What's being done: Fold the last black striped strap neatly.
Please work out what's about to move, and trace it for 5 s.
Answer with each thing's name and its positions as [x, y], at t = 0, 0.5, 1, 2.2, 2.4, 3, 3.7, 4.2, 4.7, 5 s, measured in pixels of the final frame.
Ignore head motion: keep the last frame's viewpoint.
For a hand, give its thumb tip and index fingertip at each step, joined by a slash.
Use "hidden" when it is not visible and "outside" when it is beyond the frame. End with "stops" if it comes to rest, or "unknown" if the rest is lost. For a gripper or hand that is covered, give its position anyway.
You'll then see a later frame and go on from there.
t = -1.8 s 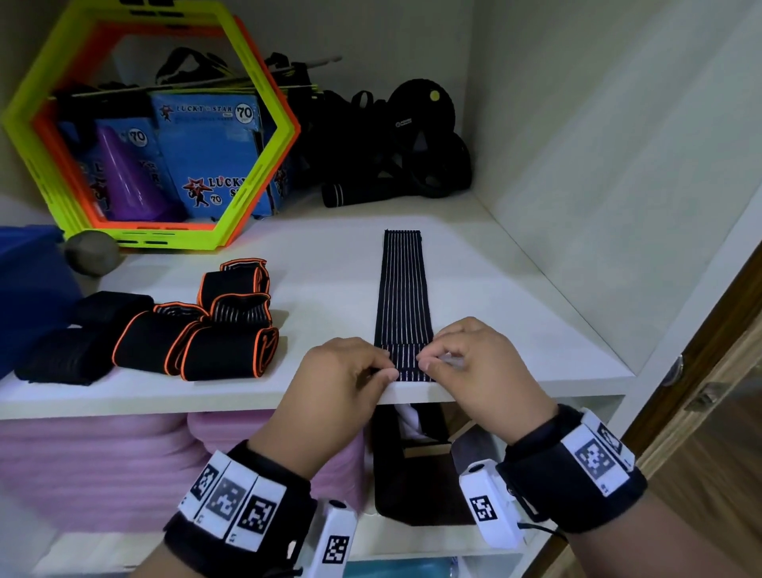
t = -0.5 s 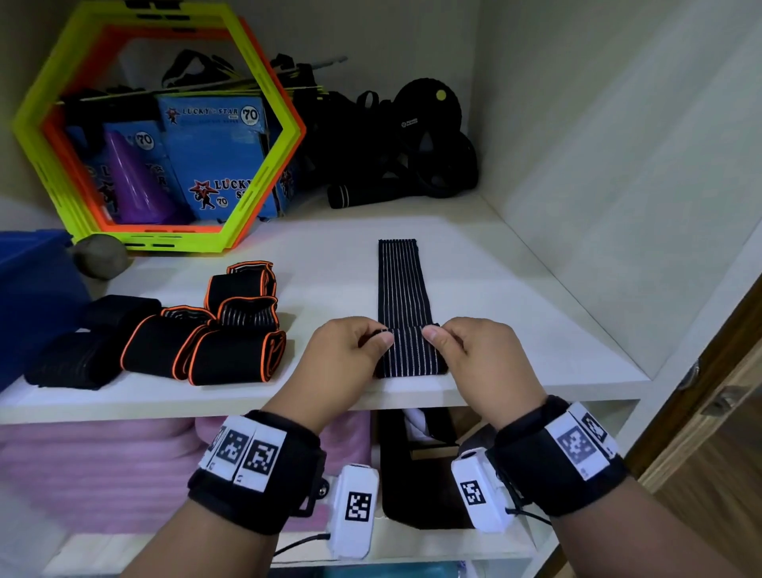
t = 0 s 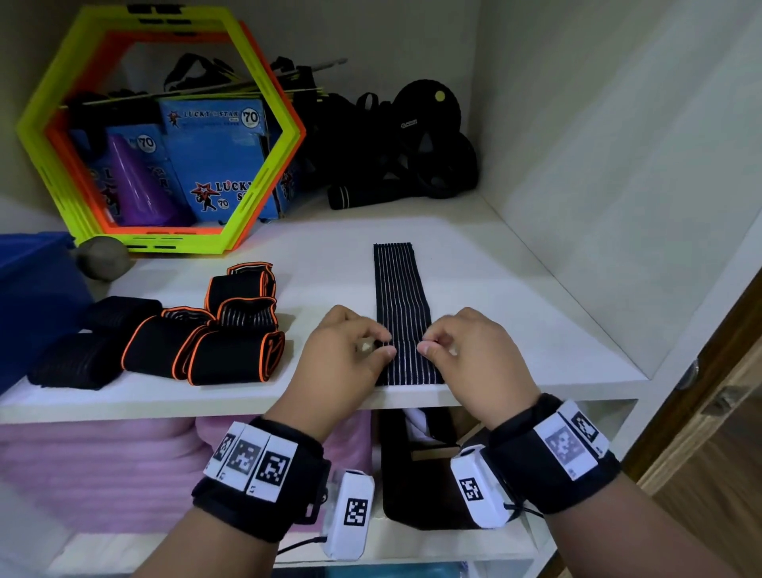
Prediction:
black striped strap: [404, 317] [405, 314] [403, 314] [406, 323] [407, 326] [409, 325] [410, 326] [411, 314] [417, 332] [378, 339]
left hand: [393, 347]/[395, 337] [398, 386]/[393, 341] [378, 341]/[367, 320] [380, 344]/[372, 333] [379, 341]/[371, 328] [388, 374]/[391, 334] [400, 330]/[385, 336] [392, 333]/[386, 322] [395, 322]/[375, 352] [302, 318]/[299, 309]
right hand: [420, 342]/[424, 342] [424, 379]/[420, 347] [420, 326]/[457, 364] [433, 330]/[456, 362] [431, 334]/[454, 364] [426, 377]/[431, 337] [431, 330]/[431, 301] [431, 329]/[435, 341] [432, 335]/[435, 308] [410, 329]/[392, 329]

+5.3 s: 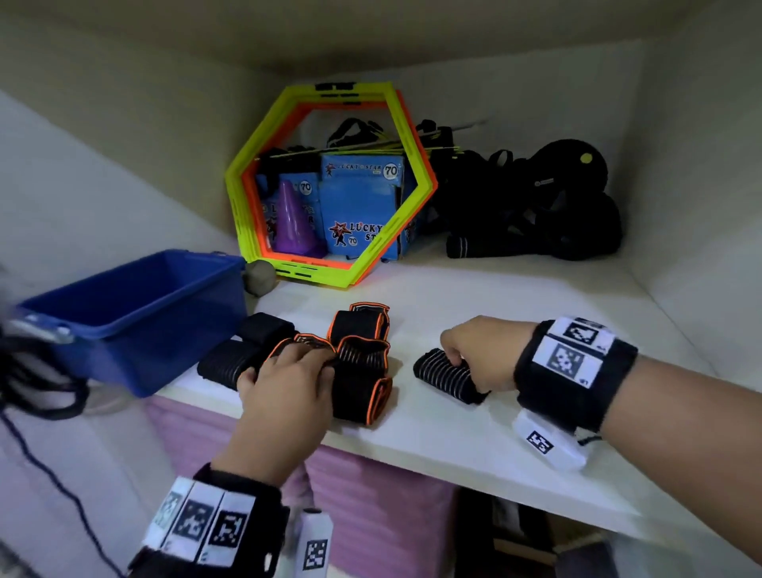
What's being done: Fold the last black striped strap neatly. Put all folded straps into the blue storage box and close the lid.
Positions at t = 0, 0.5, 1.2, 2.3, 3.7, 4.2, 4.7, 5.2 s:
black striped strap: [448, 375] [409, 346] [420, 346] stops
black striped strap: [265, 329] [265, 329] [265, 329] [290, 280] hidden [151, 341] stops
black striped strap: [230, 362] [230, 362] [230, 362] [230, 362] [230, 362] [230, 362] [230, 362] [245, 370]
blue storage box: [143, 318] [143, 318] [131, 313] [113, 311] [75, 313] [82, 311] [130, 312] [153, 317]
left hand: [329, 367]/[335, 356] [322, 373]/[320, 365] [39, 322]/[13, 319] [70, 322]/[42, 304] [65, 321]/[52, 304] [58, 318]/[43, 296] [68, 322]/[51, 300] [70, 325]/[58, 302]
right hand: [479, 367]/[460, 360] [428, 351]/[426, 340] [296, 285]/[280, 276] [283, 297]/[284, 283] [154, 331]/[155, 328] [139, 291]/[143, 292] [236, 299]/[244, 298] [213, 368]/[248, 356]

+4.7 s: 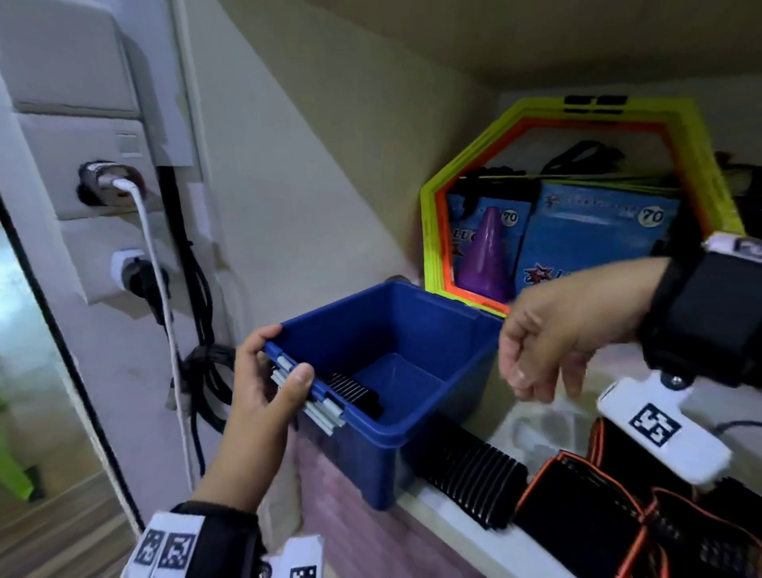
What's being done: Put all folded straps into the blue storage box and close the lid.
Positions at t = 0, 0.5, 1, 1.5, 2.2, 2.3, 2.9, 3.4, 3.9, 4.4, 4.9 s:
black striped strap: [470, 474] [477, 481] [506, 428] [459, 290] [399, 352] [403, 367] [401, 384] [396, 391] stops
blue storage box: [383, 381] [391, 383] [396, 383] [391, 379] [360, 371] [359, 373] [356, 370] [372, 373] [422, 408] [494, 400] [497, 390]
left hand: [306, 371]/[287, 332] [302, 370]/[289, 333] [313, 370]/[289, 327] [308, 374]/[289, 329] [314, 389]/[291, 335] [315, 390]/[290, 335] [311, 387]/[287, 331] [315, 382]/[284, 328] [328, 401]/[319, 346] [389, 350]/[390, 322] [405, 345]/[417, 320]
right hand: [522, 396]/[519, 390] [457, 481]/[487, 462] [493, 450]/[489, 431] [454, 279]/[455, 298] [386, 337]/[387, 327] [391, 346]/[389, 337] [377, 348]/[391, 350] [458, 314]/[457, 305] [529, 339]/[520, 327] [596, 348]/[603, 350] outside

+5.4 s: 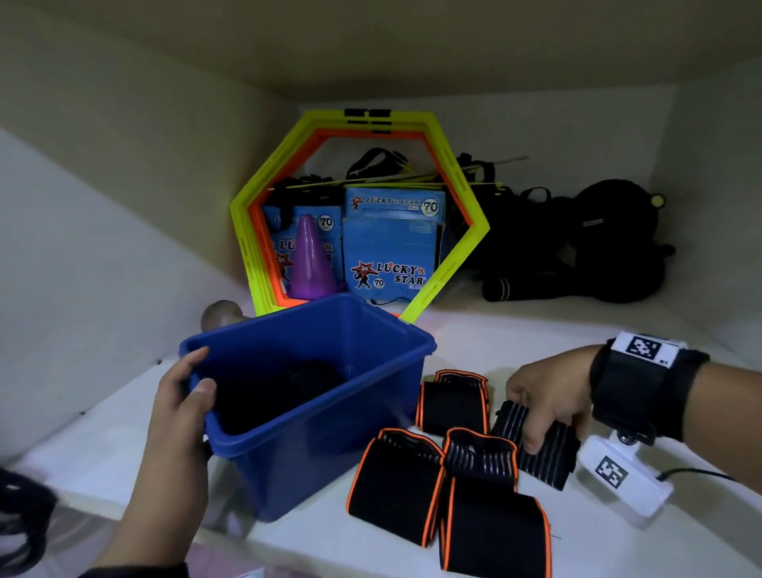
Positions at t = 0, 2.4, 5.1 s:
black striped strap: [536, 445] [352, 360] [352, 360]
black strap with orange edges: [454, 403] [454, 403] [278, 414]
blue storage box: [310, 396] [269, 383] [275, 404]
left hand: [203, 378]/[206, 345] [205, 386]/[192, 333] [202, 354]/[181, 323]
right hand: [536, 458]/[527, 427] [320, 333]/[331, 315] [270, 388]/[256, 386]

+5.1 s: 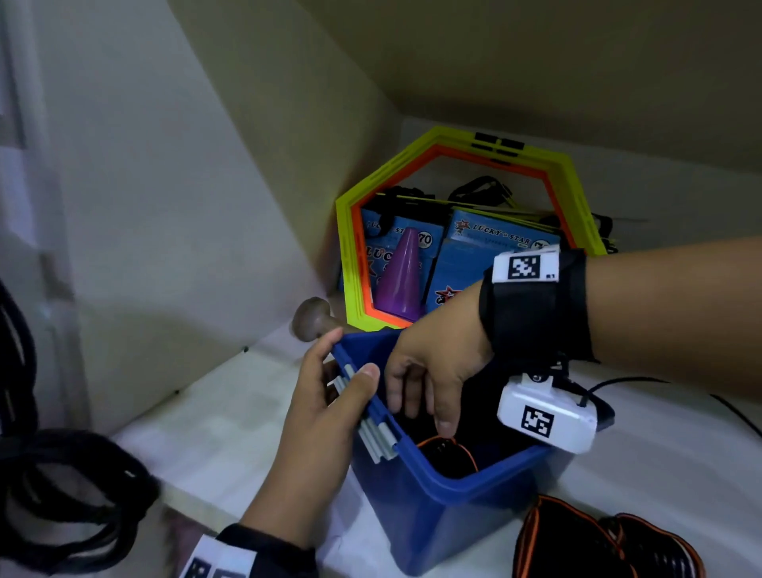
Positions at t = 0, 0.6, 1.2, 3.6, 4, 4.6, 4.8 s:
black strap with orange edges: [655, 548] [655, 548] outside hidden [484, 432] stops
black strap with orange edges: [566, 542] [566, 542] [566, 542] [566, 542] [566, 542] [566, 542] [566, 573]
left hand: [370, 367]/[352, 326] [362, 365]/[355, 326] [355, 362]/[349, 326] [370, 371]/[350, 326] [379, 366]/[351, 326] [364, 363]/[354, 329] [365, 365]/[355, 328]
right hand: [423, 419]/[399, 412] [670, 465]/[640, 435] [650, 549]/[634, 521] unknown

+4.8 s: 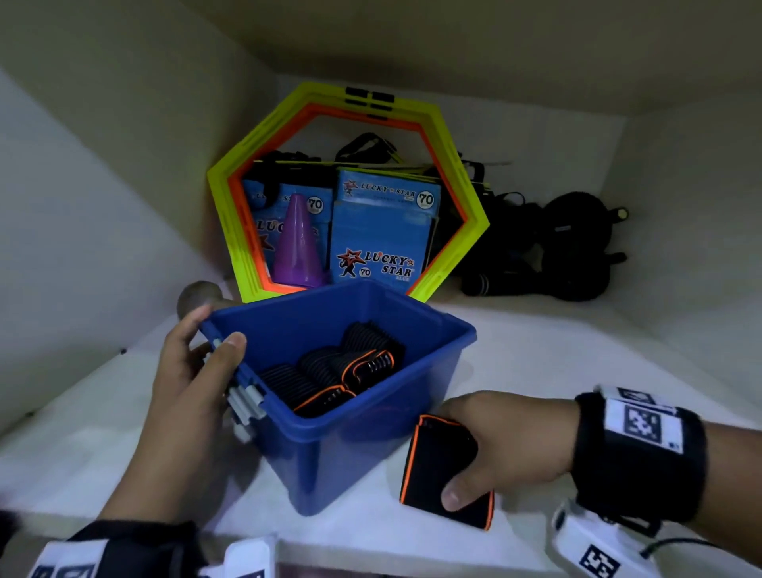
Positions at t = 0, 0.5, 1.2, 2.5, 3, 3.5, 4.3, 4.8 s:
black strap with orange edges: [445, 472] [468, 409] [345, 374] [397, 381] stops
blue storage box: [336, 387] [328, 391] [329, 401] [481, 417] [592, 425] hidden hidden hidden
left hand: [233, 336]/[217, 301] [236, 336]/[219, 301] [236, 334]/[217, 299] [360, 337]/[356, 319] [486, 357]/[484, 330] unknown
right hand: [439, 502]/[432, 453] [475, 446]/[452, 406] [352, 385]/[318, 366] [591, 377]/[571, 362] [734, 408]/[720, 387] unknown

